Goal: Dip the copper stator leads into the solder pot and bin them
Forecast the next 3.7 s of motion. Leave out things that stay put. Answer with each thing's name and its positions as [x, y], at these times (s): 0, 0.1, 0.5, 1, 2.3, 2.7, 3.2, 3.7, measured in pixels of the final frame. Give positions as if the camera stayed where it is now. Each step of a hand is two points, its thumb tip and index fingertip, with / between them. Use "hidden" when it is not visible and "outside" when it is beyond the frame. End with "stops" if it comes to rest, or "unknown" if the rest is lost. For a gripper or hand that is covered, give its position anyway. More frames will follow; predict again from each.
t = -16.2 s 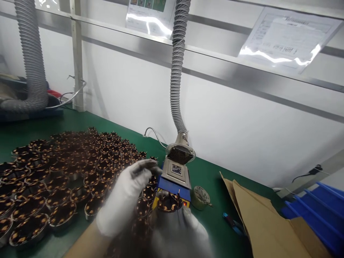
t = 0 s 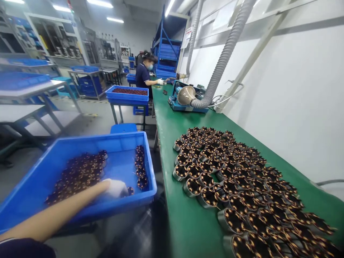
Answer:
left hand: [120, 200]/[128, 198] [127, 198]/[140, 195] [176, 188]/[183, 179] outside unknown

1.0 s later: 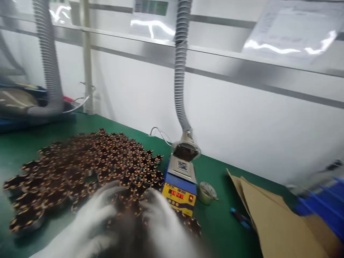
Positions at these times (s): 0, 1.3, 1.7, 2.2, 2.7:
copper-wound stator: hidden [196, 205] [194, 208] [191, 210] [198, 212]
left hand: [109, 229]/[114, 220] [179, 177]/[177, 172] [186, 190]/[181, 187] [180, 179]/[175, 176] [166, 167]/[165, 164]
right hand: [161, 223]/[156, 195] [211, 204]/[188, 203] [208, 210]/[189, 207] [186, 230]/[186, 192] [180, 210]/[199, 195]

